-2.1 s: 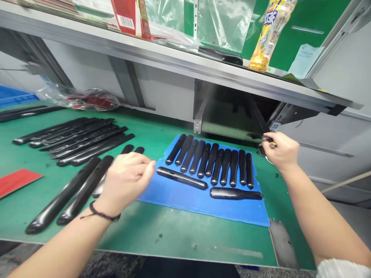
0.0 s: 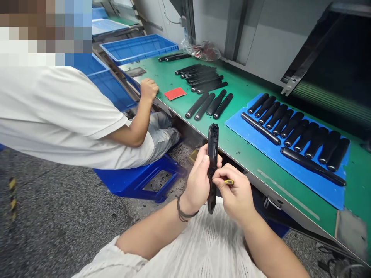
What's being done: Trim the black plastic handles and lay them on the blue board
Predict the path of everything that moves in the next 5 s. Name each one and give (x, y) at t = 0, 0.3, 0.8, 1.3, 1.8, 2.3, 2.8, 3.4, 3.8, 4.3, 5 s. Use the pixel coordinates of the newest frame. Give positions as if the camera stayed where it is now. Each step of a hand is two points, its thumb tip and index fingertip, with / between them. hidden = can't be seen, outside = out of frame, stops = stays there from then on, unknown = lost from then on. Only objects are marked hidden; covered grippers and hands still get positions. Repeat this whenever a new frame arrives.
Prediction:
yellow utility knife: (228, 182) (238, 197) (236, 198) (273, 153) (267, 162) (248, 177) (241, 184) (231, 187) (220, 176) (227, 199) (246, 193)
black plastic handle: (213, 168) (205, 165) (201, 164) (217, 182) (224, 181) (222, 171) (216, 163) (193, 161) (189, 161) (210, 180) (217, 194)
left hand: (208, 153)/(217, 153) (198, 144)/(207, 146) (201, 144)/(208, 146) (219, 163)/(219, 178) (224, 160)/(225, 178) (223, 148)/(222, 166) (215, 137)/(218, 156) (186, 149)/(190, 154) (183, 150)/(186, 154) (203, 167)/(207, 168) (221, 179)/(213, 192)
right hand: (215, 174)/(214, 182) (218, 194)/(222, 192) (220, 188)/(219, 182) (228, 168)/(247, 161) (226, 172)/(247, 169) (213, 193)/(232, 183) (207, 207)/(226, 194) (206, 193)/(214, 185) (210, 179)/(212, 171) (211, 196)/(216, 196) (210, 214)/(229, 201)

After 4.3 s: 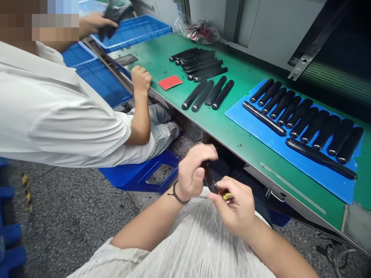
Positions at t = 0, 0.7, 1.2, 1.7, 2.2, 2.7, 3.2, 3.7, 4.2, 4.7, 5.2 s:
yellow utility knife: (228, 197) (248, 191) (259, 189) (260, 175) (266, 171) (256, 178) (250, 187) (238, 193) (239, 195) (232, 177) (256, 202)
black plastic handle: (209, 177) (216, 191) (219, 183) (216, 189) (219, 194) (220, 190) (219, 178) (208, 165) (201, 157) (178, 146) (229, 103)
left hand: (202, 163)/(207, 163) (221, 176)/(214, 188) (217, 166)/(215, 187) (219, 166)/(222, 182) (225, 173)/(222, 190) (224, 157)/(226, 177) (219, 143)/(223, 163) (203, 125)/(211, 146) (189, 126)/(200, 136) (166, 116)/(177, 130) (241, 93)/(239, 94)
right hand: (211, 195)/(216, 194) (209, 215)/(230, 199) (214, 196)/(234, 194) (249, 174)/(240, 175) (225, 181)/(244, 180) (219, 191)/(235, 184) (213, 197)/(229, 194) (200, 219)/(220, 202) (205, 202)/(221, 198) (215, 171)/(219, 174) (247, 206)/(235, 189)

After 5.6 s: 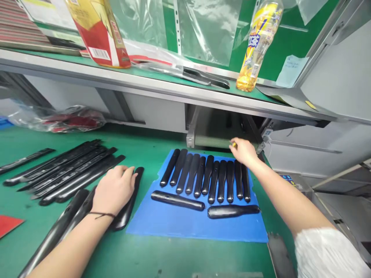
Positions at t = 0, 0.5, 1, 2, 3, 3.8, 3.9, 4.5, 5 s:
yellow utility knife: (234, 144) (227, 131) outside outside (130, 251) outside outside outside outside
left hand: (137, 174)/(135, 172) (138, 230)/(149, 213) outside/(193, 247) outside outside unknown
right hand: (228, 145)/(230, 142) (223, 127)/(222, 128) outside outside outside outside outside outside outside

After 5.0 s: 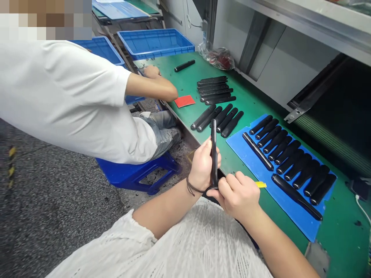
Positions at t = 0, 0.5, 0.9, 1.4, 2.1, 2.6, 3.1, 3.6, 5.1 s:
yellow utility knife: (242, 186) (224, 183) (232, 197) (247, 189) (256, 182) (267, 176) (268, 177) (251, 190) (225, 188)
black plastic handle: (214, 154) (204, 151) (216, 185) (220, 190) (222, 191) (224, 192) (225, 193) hidden (198, 155)
left hand: (214, 138)/(218, 139) (202, 137)/(204, 139) (213, 172)/(218, 170) (224, 177)/(215, 185) (229, 167)/(229, 183) (231, 172)/(227, 190) (233, 166)/(230, 184) unknown
right hand: (207, 190)/(224, 191) (212, 183)/(215, 171) (218, 195)/(221, 194) (213, 210)/(231, 198) (235, 178)/(239, 184) (236, 177)/(250, 178) (233, 178)/(246, 182) (219, 195)/(232, 194) (216, 189)/(217, 175)

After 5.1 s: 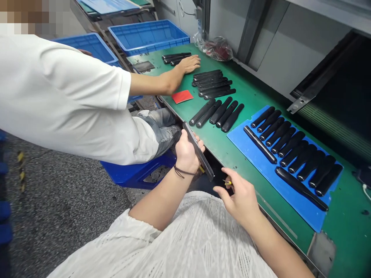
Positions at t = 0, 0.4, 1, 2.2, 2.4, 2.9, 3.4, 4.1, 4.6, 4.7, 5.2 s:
yellow utility knife: (228, 183) (240, 199) (252, 189) (262, 178) (269, 178) (266, 179) (264, 177) (334, 157) outside outside (343, 176)
black plastic handle: (199, 151) (220, 165) (226, 184) (230, 174) (232, 175) (232, 171) (231, 172) (240, 137) (240, 117) (243, 116) (237, 120)
left hand: (185, 127)/(194, 137) (216, 160)/(213, 143) (225, 170)/(218, 177) (232, 157)/(221, 173) (233, 159)/(223, 174) (238, 159)/(228, 174) (236, 157)/(224, 174) (239, 143)/(238, 132) (243, 122)/(239, 116) (248, 124)/(244, 116) (285, 172)/(299, 183)
right hand: (219, 185)/(219, 171) (226, 190)/(228, 192) (223, 203)/(236, 198) (232, 191)/(244, 180) (231, 181)/(248, 184) (240, 177)/(244, 179) (235, 180)/(242, 174) (326, 153)/(326, 148) outside outside (316, 170)/(329, 160)

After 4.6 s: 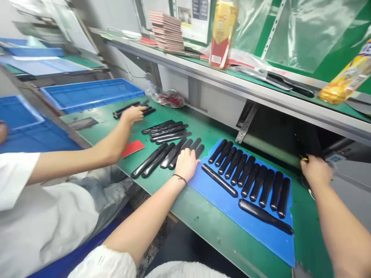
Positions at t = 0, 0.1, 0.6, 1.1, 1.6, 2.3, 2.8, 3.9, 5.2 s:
yellow utility knife: (305, 160) (317, 161) (268, 208) (201, 259) outside (170, 239) (169, 237) (205, 208) (188, 252)
black plastic handle: hidden hidden (229, 235) (169, 261) (129, 230) (134, 225) (135, 226) (165, 245) (152, 217)
left hand: (199, 161)/(195, 155) (203, 162)/(198, 155) (226, 219)/(247, 222) (161, 253)/(189, 246) (124, 211)/(135, 222) (123, 226)/(148, 201) (124, 231)/(149, 203) (161, 228)/(178, 234) (143, 196)/(164, 194)
right hand: (304, 158)/(305, 155) (317, 161)/(316, 155) (251, 206)/(256, 194) (188, 241)/(184, 244) outside (156, 244)/(152, 240) (146, 240)/(150, 244) (164, 229)/(191, 218) outside/(168, 275)

